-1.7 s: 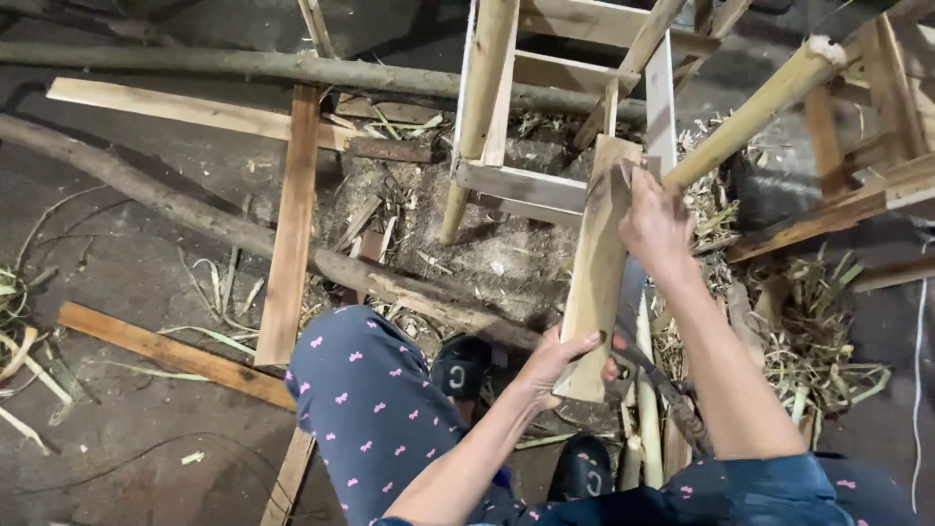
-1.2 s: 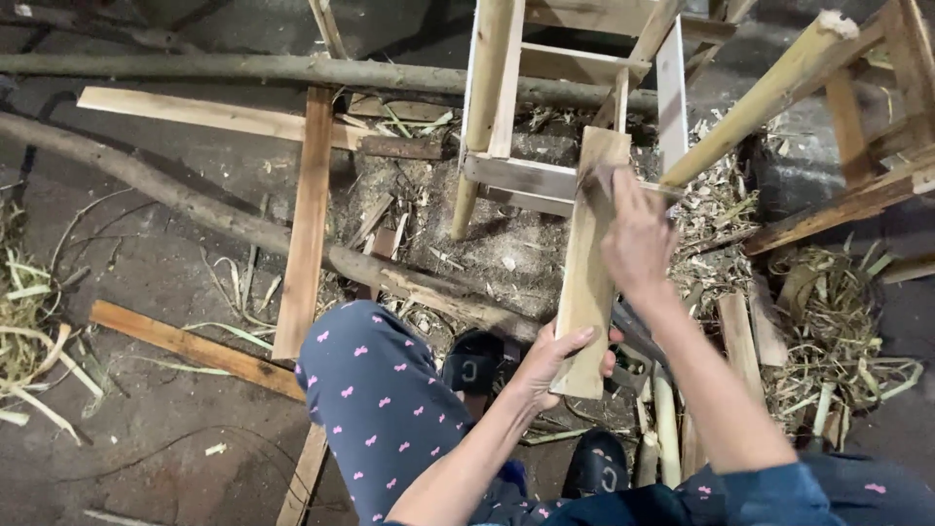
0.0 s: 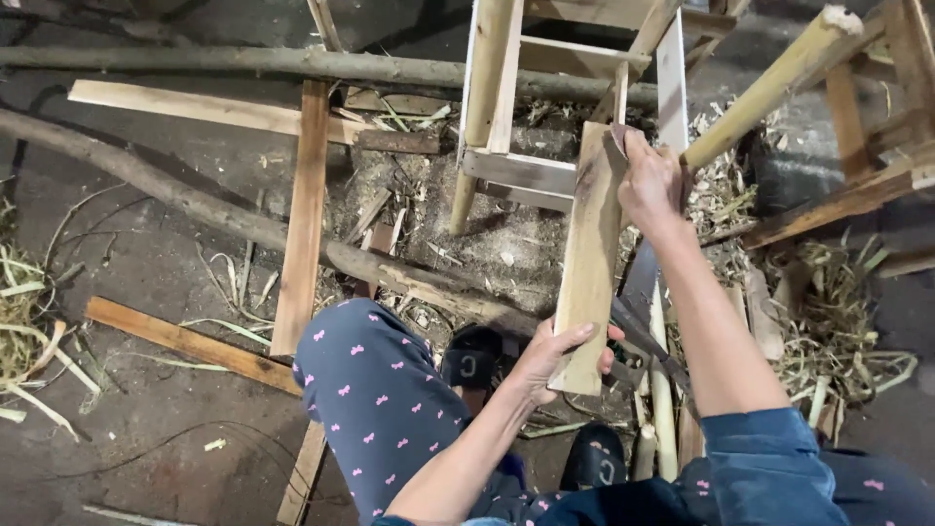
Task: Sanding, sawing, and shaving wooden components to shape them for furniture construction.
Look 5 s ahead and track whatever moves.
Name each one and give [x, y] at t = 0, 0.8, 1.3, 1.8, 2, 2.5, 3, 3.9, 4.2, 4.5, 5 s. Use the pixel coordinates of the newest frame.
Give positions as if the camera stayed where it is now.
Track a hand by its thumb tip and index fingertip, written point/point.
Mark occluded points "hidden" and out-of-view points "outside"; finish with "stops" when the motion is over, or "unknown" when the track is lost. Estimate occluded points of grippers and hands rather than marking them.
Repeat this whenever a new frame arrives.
reddish sandpaper piece: [619, 139] [619, 150] [613, 190] [607, 189] [606, 232] [590, 250] [584, 262] [607, 147] [612, 174] [611, 133] [651, 176]
left hand: [591, 326]/[594, 318] [591, 327]/[594, 321] [588, 327]/[590, 319] [589, 319]/[591, 313] [586, 322]/[589, 315] [581, 319]/[587, 312] [579, 314]/[581, 310] [581, 317]/[596, 302] [581, 312]/[591, 311] [581, 312]/[587, 308] [568, 288]/[587, 300]
right hand: [636, 169]/[622, 144] [644, 184]/[629, 142] [630, 224]/[621, 181] [642, 220]/[614, 185] [640, 256]/[604, 226] [630, 273]/[586, 246] [618, 289]/[581, 264] [642, 181]/[614, 128] [642, 204]/[622, 169] [634, 170]/[619, 123] [690, 206]/[659, 161]

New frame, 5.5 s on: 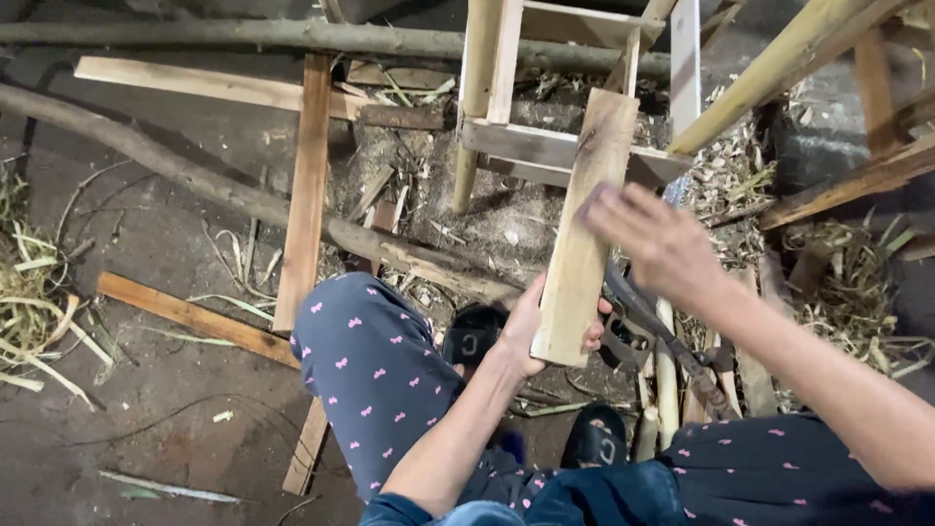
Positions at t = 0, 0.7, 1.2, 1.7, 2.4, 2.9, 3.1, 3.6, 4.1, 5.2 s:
short pale wooden board: [583, 229] [586, 219] [575, 203] [625, 234] [659, 237] [634, 254] [610, 287] [527, 261] [524, 255] [596, 267]
reddish sandpaper piece: [596, 206] [562, 234] [612, 317] [812, 365] [687, 380] [671, 399] [663, 400] stops
curved billhook knife: [672, 343] [672, 343] [672, 343] [672, 343] [672, 343] [672, 343] [886, 418] [731, 371] [891, 414] [793, 469]
left hand: [545, 261]/[597, 284] [546, 260]/[590, 277] [550, 267]/[585, 273] [611, 296]/[622, 298] [655, 300]/[601, 239] [594, 297]/[614, 275] [527, 300]/[591, 286] [499, 269]/[508, 269] [489, 214]/[508, 236] [568, 233]/[543, 230]
right hand: [628, 218]/[588, 205] [598, 235]/[549, 230] [649, 308]/[597, 311] [805, 366]/[774, 333] [663, 384]/[663, 356] [642, 391]/[653, 374] [671, 391]/[683, 372] [661, 371]/[671, 345] [698, 375]/[706, 351] [643, 421]/[632, 387]

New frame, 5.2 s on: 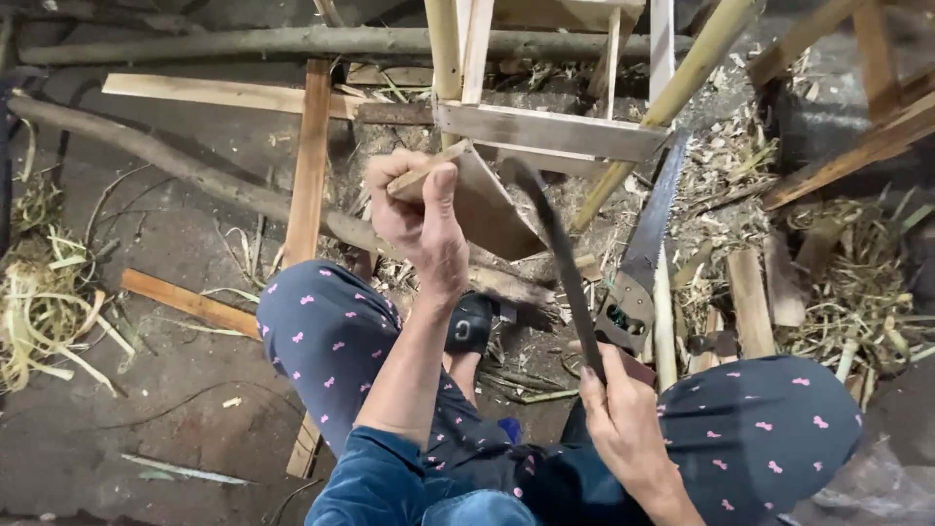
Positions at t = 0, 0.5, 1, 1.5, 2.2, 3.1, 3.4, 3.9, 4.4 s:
short pale wooden board: [482, 202] [483, 205] [483, 204] [479, 206] [497, 199] [519, 275] [519, 307] [524, 307] [505, 282]
curved billhook knife: [590, 351] [568, 347] [588, 343] [578, 334] [595, 326] [611, 304] [667, 309] [672, 340] [583, 363]
left hand: [447, 167]/[428, 168] [456, 179]/[436, 180] [431, 177]/[416, 189] [432, 185]/[424, 201] [494, 174]/[487, 177] [526, 280]/[528, 278] [520, 333]/[505, 291] [513, 348]/[520, 290] [479, 302]/[483, 286]
right hand: [586, 377]/[577, 343] [568, 366]/[557, 343] [583, 367]/[573, 341] [570, 358]/[563, 338] [583, 340]/[579, 300] [619, 277]/[588, 278] [693, 272]/[628, 277] [639, 334]/[623, 311] [529, 369]/[534, 381]

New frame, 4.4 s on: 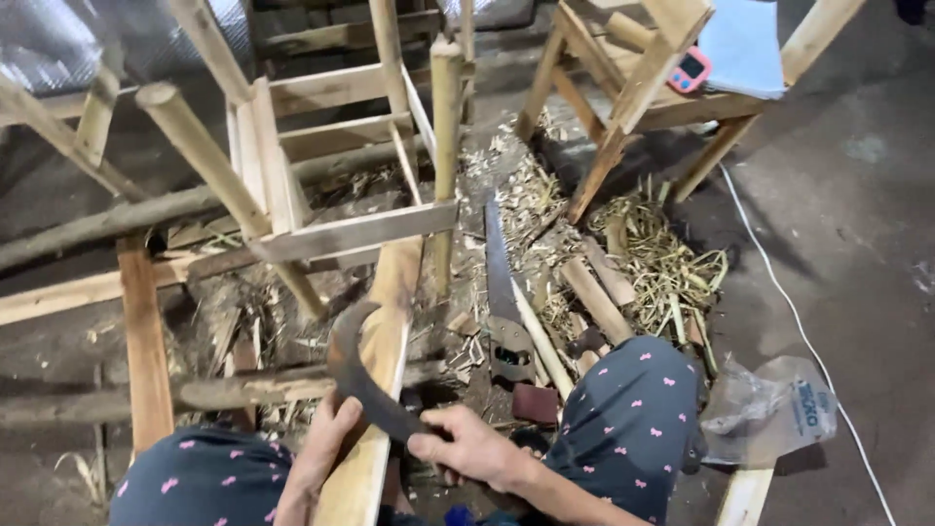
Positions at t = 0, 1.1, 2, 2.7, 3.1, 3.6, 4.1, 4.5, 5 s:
short pale wooden board: [375, 373] [358, 367] [375, 364] [378, 359] [383, 372] [362, 369] [345, 371] [326, 380] [343, 384]
curved billhook knife: [412, 431] [413, 444] [456, 425] [435, 421] [427, 437] [414, 437] [455, 459] [445, 466] [453, 465]
left hand: [353, 405]/[360, 385] [350, 413]/[336, 371] [369, 353]/[388, 324] [368, 364]/[385, 339] [339, 401]/[367, 381] [358, 391]/[347, 342] [346, 398]/[324, 342] [325, 401]/[306, 349] [348, 392]/[325, 348]

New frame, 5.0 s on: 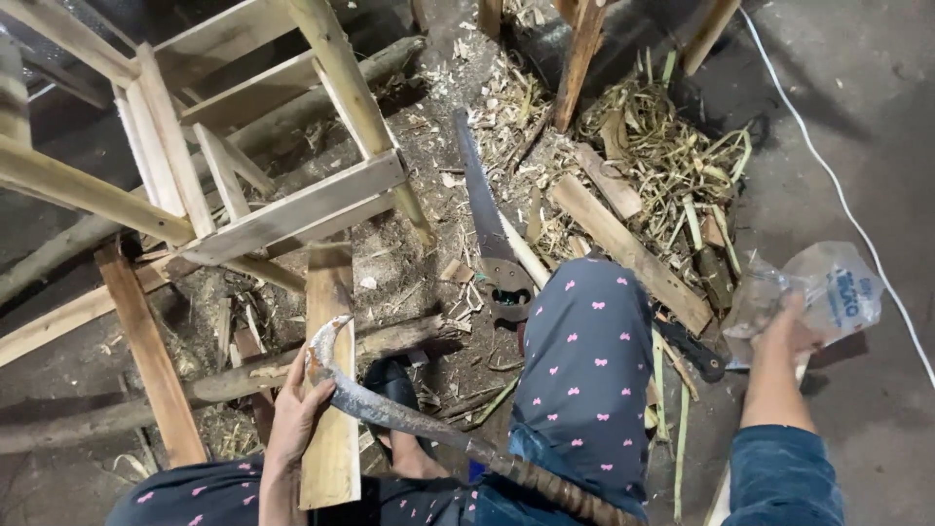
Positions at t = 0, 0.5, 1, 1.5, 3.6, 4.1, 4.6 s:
short pale wooden board: [330, 377] [337, 378] [345, 370] [370, 359] [387, 372] stops
curved billhook knife: [456, 440] [454, 443] [454, 436] [474, 424] [469, 434] stops
clear plastic bag with blue print: [804, 302] [794, 313] [773, 298] [785, 142] hidden hidden hidden
left hand: [334, 387]/[306, 342] [342, 381]/[318, 342] [349, 370]/[322, 335] [374, 356]/[353, 327] unknown
right hand: [799, 292]/[797, 304] [796, 332]/[791, 341] [794, 295]/[810, 298] [811, 173]/[827, 154] [440, 309]/[428, 308] [445, 318]/[436, 317] [419, 405]/[425, 336]

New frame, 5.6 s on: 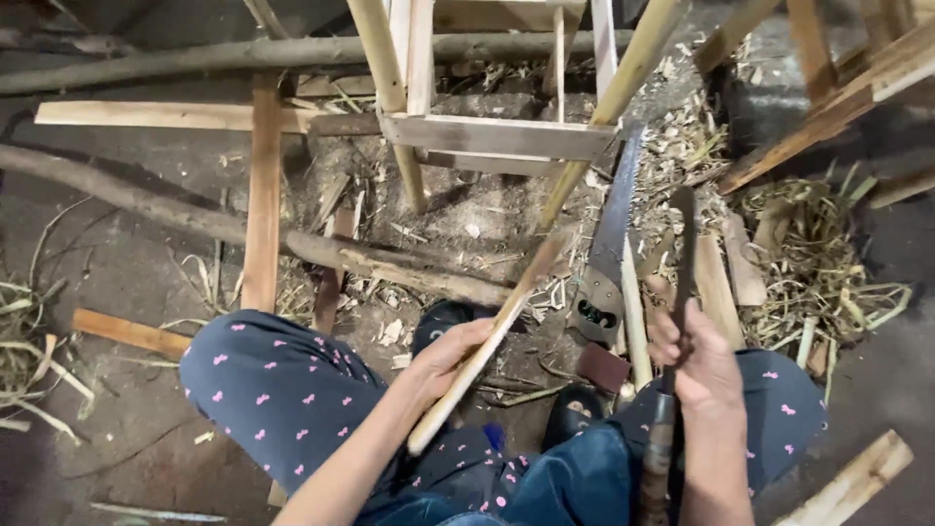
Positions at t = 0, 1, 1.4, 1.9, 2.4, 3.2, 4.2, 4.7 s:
short pale wooden board: [486, 343] [427, 342] [434, 328] [466, 280] [478, 262] [496, 270] [488, 266] [478, 271]
curved billhook knife: [673, 351] [620, 285] [590, 279] [590, 293] [530, 334] [518, 376] [511, 383] [511, 373]
left hand: [493, 332]/[505, 321] [493, 261]/[523, 235] [491, 268]/[524, 253] [500, 223]/[514, 206] [496, 211]/[524, 215] [526, 219]/[549, 216] [511, 212]/[534, 189] [520, 232]/[537, 225]
right hand: [691, 295]/[664, 280] [616, 261]/[598, 258] [581, 273]/[568, 272] [596, 266]/[564, 265] [532, 340]/[503, 340] [515, 386]/[497, 392] [502, 397]/[492, 398] [494, 382]/[500, 386]

